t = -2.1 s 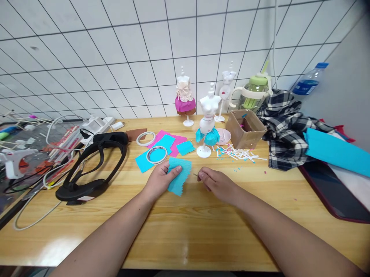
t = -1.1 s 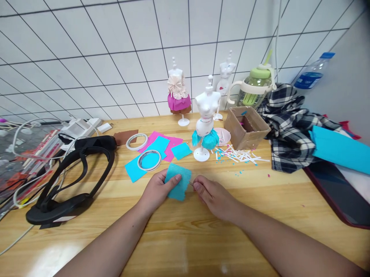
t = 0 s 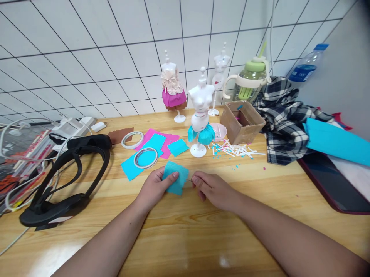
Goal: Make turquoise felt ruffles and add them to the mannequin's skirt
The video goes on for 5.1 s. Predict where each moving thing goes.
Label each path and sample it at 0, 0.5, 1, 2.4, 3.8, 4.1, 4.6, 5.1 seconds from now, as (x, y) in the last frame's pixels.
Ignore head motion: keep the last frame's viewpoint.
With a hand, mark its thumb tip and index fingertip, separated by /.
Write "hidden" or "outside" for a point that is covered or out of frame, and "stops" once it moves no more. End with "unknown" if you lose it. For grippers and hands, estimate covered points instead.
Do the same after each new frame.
turquoise felt piece: (176, 178) (178, 180) (178, 180) (171, 177) (185, 179) (190, 176) stops
black thread snips: hidden hidden hidden (187, 192) (198, 164) (206, 162) stops
left hand: (180, 173)/(180, 176) (182, 176)/(183, 178) (182, 177)/(184, 178) (173, 168)/(173, 170) (184, 182)/(175, 156) (175, 189)/(183, 188) (184, 195)/(186, 192) (185, 194)/(189, 194)
right hand: (192, 178)/(194, 189) (191, 183)/(193, 193) (190, 183)/(196, 194) (188, 189)/(190, 196) (207, 171)/(198, 158) (185, 204)/(186, 198) (189, 196)/(192, 195) (194, 190)/(194, 195)

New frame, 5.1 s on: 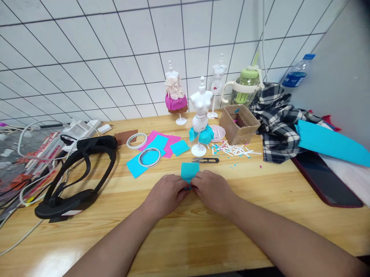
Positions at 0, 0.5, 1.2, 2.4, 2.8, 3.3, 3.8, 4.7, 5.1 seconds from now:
turquoise felt piece: (190, 172) (189, 173) (190, 175) (189, 179) (190, 182) (190, 184) (194, 187) (186, 175) (186, 174)
left hand: (187, 190)/(190, 190) (186, 188)/(190, 190) (186, 187)/(188, 190) (185, 186)/(188, 188) (186, 185)/(188, 187) (185, 184)/(188, 185) (183, 182)/(186, 184) (190, 181)/(189, 176) (188, 181)/(188, 176)
right hand: (195, 186)/(196, 191) (197, 186)/(196, 190) (197, 184)/(196, 188) (196, 184)/(196, 187) (196, 183)/(196, 186) (196, 183)/(196, 186) (190, 189)/(193, 184) (189, 178)/(188, 179) (189, 177)/(190, 181)

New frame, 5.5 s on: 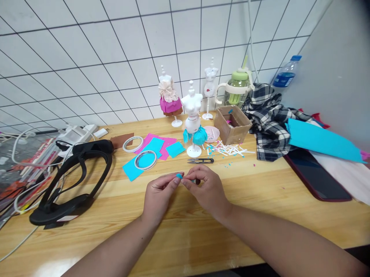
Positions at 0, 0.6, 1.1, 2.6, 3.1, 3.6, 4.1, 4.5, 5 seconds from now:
turquoise felt piece: (179, 176) (183, 188) (179, 185) (183, 187) (181, 186) (190, 188) (182, 179) (184, 181) (181, 179)
left hand: (180, 179)/(180, 176) (181, 183)/(184, 182) (183, 188)/(185, 173) (184, 190)/(191, 190) (186, 188)/(191, 189) (186, 188)/(191, 186) (182, 181)/(182, 181) (182, 183)/(184, 184) (179, 180)/(181, 181)
right hand: (182, 180)/(184, 183) (183, 183)/(182, 179) (183, 181)/(187, 185) (214, 156)/(212, 158) (190, 180)/(192, 183) (191, 179)/(188, 183) (185, 184)/(186, 186) (184, 185)/(185, 186) (183, 185)/(188, 187)

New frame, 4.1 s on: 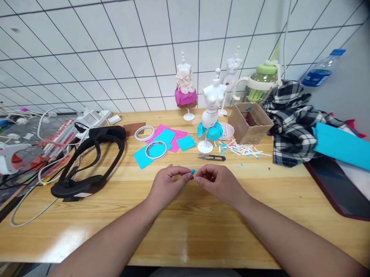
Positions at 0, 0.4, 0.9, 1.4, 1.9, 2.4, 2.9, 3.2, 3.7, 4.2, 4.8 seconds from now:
turquoise felt piece: (193, 172) (194, 175) (192, 172) (190, 170) (191, 170) (186, 169) (190, 180) (191, 187) (189, 180) (193, 175) (195, 175)
left hand: (193, 174)/(192, 175) (193, 177)/(194, 177) (190, 173)/(192, 174) (189, 171)/(189, 173) (189, 171)/(190, 173) (187, 169)/(187, 170) (191, 179)/(194, 180) (192, 186)/(197, 189) (189, 179)/(190, 183) (192, 176)/(194, 179) (193, 176)/(195, 178)
right hand: (196, 178)/(196, 180) (195, 178)/(195, 179) (194, 178)/(199, 181) (196, 176)/(190, 181) (194, 178)/(193, 178) (192, 178)/(187, 176) (196, 179)/(197, 179) (199, 182)/(196, 184) (197, 186)/(196, 186) (199, 179)/(196, 178) (198, 177)/(199, 178)

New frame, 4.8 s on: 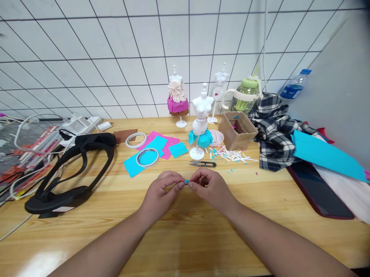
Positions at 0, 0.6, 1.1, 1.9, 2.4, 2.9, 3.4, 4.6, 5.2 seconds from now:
turquoise felt piece: (186, 182) (182, 190) (180, 188) (176, 191) (184, 187) (183, 192) (185, 190) (185, 177) (183, 175)
left hand: (184, 183)/(187, 185) (186, 183)/(187, 188) (188, 186)/(185, 185) (179, 180)/(187, 175) (184, 180)/(180, 186) (178, 173)/(183, 179) (184, 188)/(183, 183) (178, 174)/(179, 175) (178, 172)/(179, 174)
right hand: (189, 184)/(191, 185) (187, 186)/(187, 182) (190, 180)/(189, 180) (187, 186)/(186, 185) (188, 179)/(186, 169) (186, 192)/(183, 176) (189, 187)/(186, 176) (194, 174)/(188, 167) (185, 184)/(186, 172)

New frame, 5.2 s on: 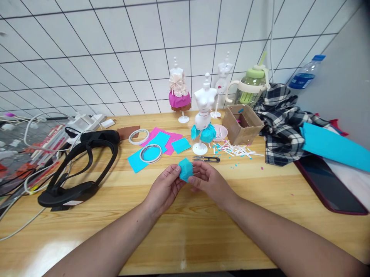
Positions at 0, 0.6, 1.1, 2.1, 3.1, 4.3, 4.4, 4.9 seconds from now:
turquoise felt piece: (186, 170) (185, 170) (189, 174) (190, 173) (189, 175) (192, 166) stops
white tape roll: (151, 153) (151, 153) (151, 153) (151, 153) (151, 153) (138, 148) (142, 154) (141, 153)
left hand: (181, 167)/(182, 169) (182, 168)/(181, 170) (184, 171)/(185, 172) (187, 175)/(184, 174) (181, 174)/(178, 157) (142, 152)/(142, 154) (146, 156)/(142, 151) (157, 161)/(154, 161)
right hand: (188, 179)/(189, 167) (189, 183)/(189, 165) (195, 181)/(190, 158) (200, 167)/(198, 156) (192, 176)/(193, 177) (200, 171)/(195, 159) (200, 171)/(195, 159) (199, 172)/(192, 166)

